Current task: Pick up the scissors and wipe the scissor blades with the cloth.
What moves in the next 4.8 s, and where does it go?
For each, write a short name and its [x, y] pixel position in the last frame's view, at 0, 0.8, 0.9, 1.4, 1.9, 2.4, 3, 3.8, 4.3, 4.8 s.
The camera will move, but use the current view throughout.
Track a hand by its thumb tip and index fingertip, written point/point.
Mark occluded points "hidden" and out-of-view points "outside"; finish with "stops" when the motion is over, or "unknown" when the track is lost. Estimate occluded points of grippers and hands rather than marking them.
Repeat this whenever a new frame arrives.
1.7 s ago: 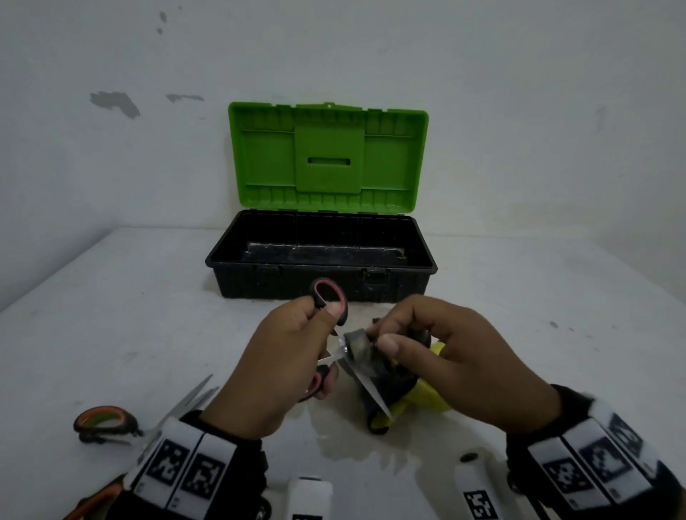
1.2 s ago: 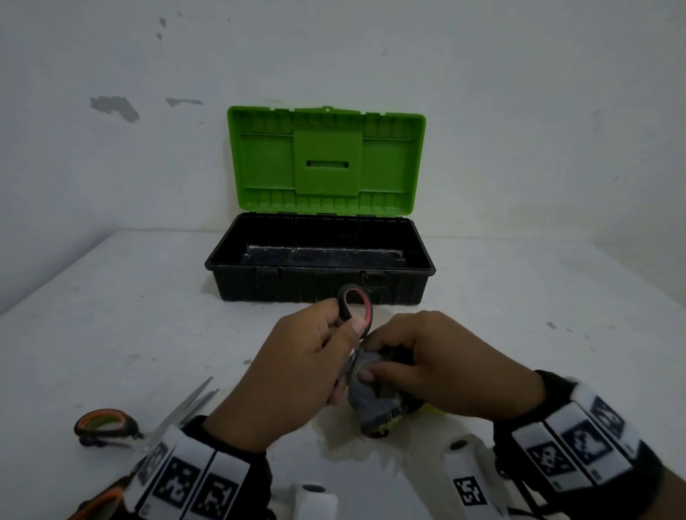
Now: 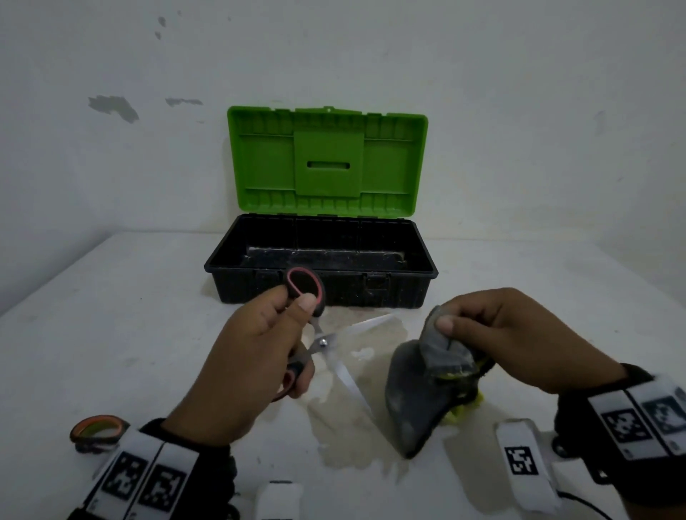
red and black handled scissors: [322, 343] [351, 334] [352, 337] [341, 326] [324, 315] [298, 296] [338, 291] [331, 289] hidden hidden
grey and yellow cloth: [431, 384] [385, 400] [385, 399] [391, 396] [399, 390] [427, 387] [433, 365] stops
left hand: [309, 295]/[320, 325] [320, 299]/[343, 321] [322, 303]/[344, 326] [309, 293]/[328, 318] [288, 284]/[310, 299] [259, 274]/[281, 280] [297, 277]/[315, 298] [311, 329]/[311, 331] unknown
right hand: [437, 323]/[434, 345] [368, 343]/[373, 343] [368, 343]/[373, 344] [370, 335]/[377, 337] [378, 330]/[388, 335] [426, 323]/[431, 322] [335, 327]/[331, 347] [334, 324]/[334, 335] unknown

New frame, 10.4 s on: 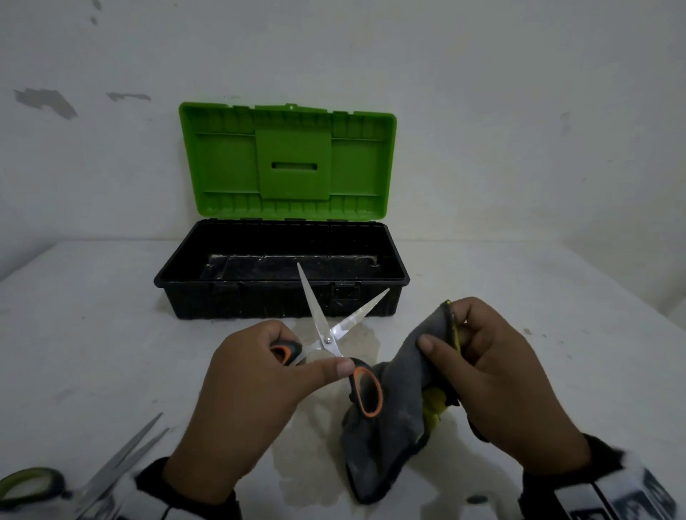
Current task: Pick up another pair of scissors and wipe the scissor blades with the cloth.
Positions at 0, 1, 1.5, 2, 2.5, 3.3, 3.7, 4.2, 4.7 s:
grey and yellow cloth: [399, 407] [387, 419] [397, 414] [405, 416] [411, 396] [386, 420] [391, 419] [405, 408] [387, 440]
orange and black handled scissors: [327, 341] [360, 350] [363, 357] [361, 362] [354, 369] [357, 360] [360, 361] [358, 365] [364, 361]
left hand: [359, 365]/[298, 367] [390, 375]/[333, 367] [395, 388]/[332, 377] [400, 400]/[330, 385] [394, 411]/[319, 392] [385, 380]/[330, 377] [381, 389]/[329, 385] [387, 392]/[325, 390] [396, 388]/[323, 388]
right hand: [422, 340]/[429, 338] [376, 339]/[392, 353] [389, 333]/[409, 365] [398, 335]/[419, 367] [420, 325]/[435, 351] [382, 329]/[397, 372] [392, 323]/[415, 364] [411, 314]/[435, 349] [381, 344]/[408, 371]

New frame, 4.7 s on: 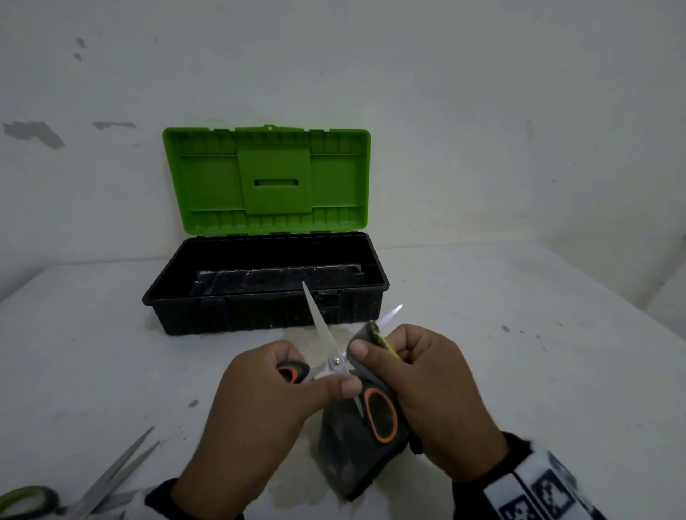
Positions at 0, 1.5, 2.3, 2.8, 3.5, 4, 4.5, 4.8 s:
grey and yellow cloth: [362, 434] [382, 415] [349, 426] [390, 423] [351, 424] [361, 414] [370, 398] [389, 394]
orange and black handled scissors: [338, 361] [326, 351] [332, 322] [310, 335] [322, 341] [329, 340] [320, 345] [317, 345]
left hand: [366, 384]/[301, 389] [352, 366]/[293, 373] [283, 305]/[311, 308] [264, 297]/[292, 318] [297, 300]/[309, 336] [299, 298]/[315, 332] [284, 298]/[297, 341] [284, 301]/[298, 338]
right hand: [354, 345]/[380, 369] [396, 354]/[406, 369] [324, 381]/[345, 392] [399, 370]/[422, 380] [321, 349]/[345, 360] [334, 333]/[359, 353] [368, 311]/[380, 333] [407, 290]/[403, 296]

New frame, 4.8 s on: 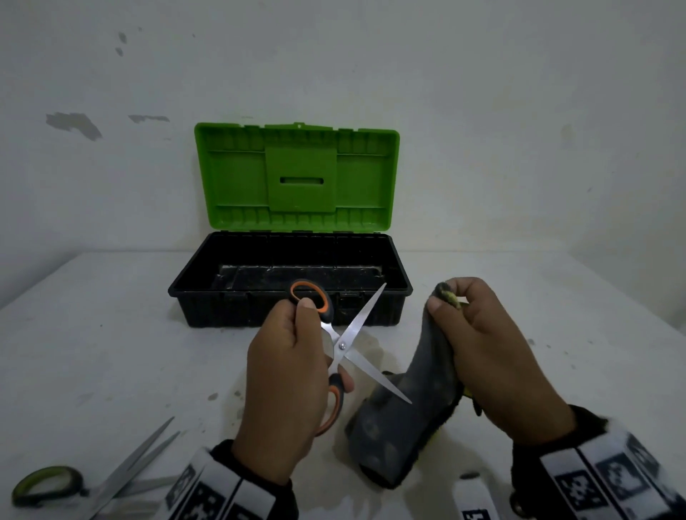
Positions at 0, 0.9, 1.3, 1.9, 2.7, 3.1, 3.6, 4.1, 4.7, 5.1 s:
grey and yellow cloth: [413, 402] [375, 416] [381, 410] [384, 402] [382, 401] [385, 397] [385, 397] [393, 393] [390, 393] [397, 384]
orange and black handled scissors: [342, 346] [347, 350] [349, 354] [346, 355] [345, 354] [350, 355] [352, 358] [353, 356] [353, 343] [355, 340]
left hand: [310, 300]/[322, 338] [321, 303]/[327, 344] [326, 306]/[329, 343] [320, 307]/[332, 339] [317, 306]/[330, 340] [328, 307]/[339, 334] [338, 312]/[344, 336] [346, 321]/[345, 349] [354, 331]/[353, 359] [357, 331]/[357, 359]
right hand: [436, 296]/[431, 302] [349, 364]/[355, 333] [376, 335]/[369, 324] [388, 325]/[380, 311] [385, 320]/[392, 328] [384, 316]/[394, 329] [387, 312]/[402, 333] [400, 311]/[411, 328] [389, 307]/[404, 326] [407, 292]/[418, 313]

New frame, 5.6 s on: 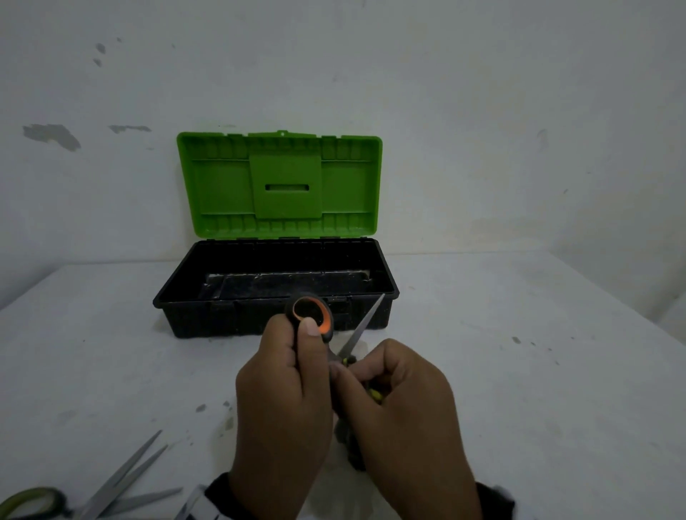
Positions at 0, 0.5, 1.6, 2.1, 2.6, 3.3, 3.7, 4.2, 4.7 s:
grey and yellow cloth: [352, 429] [358, 429] [379, 401] [382, 402] [426, 392] [386, 425] [389, 410] [387, 407] [413, 386]
orange and black handled scissors: [337, 359] [334, 357] [326, 358] [333, 364] [296, 347] [331, 367] [333, 371] [336, 371] [323, 364]
left hand: [316, 327]/[322, 356] [317, 324]/[321, 350] [294, 315]/[313, 356] [300, 319]/[302, 360] [260, 314]/[274, 345] [305, 328]/[327, 356] [316, 327]/[336, 357] [329, 332]/[337, 355] [295, 329]/[305, 354]
right hand: [330, 367]/[348, 386] [337, 350]/[355, 369] [373, 318]/[393, 332] [364, 319]/[389, 335] [446, 310]/[461, 324] [352, 331]/[377, 345] [371, 309]/[396, 331] [376, 312]/[394, 332] [423, 284]/[434, 308]

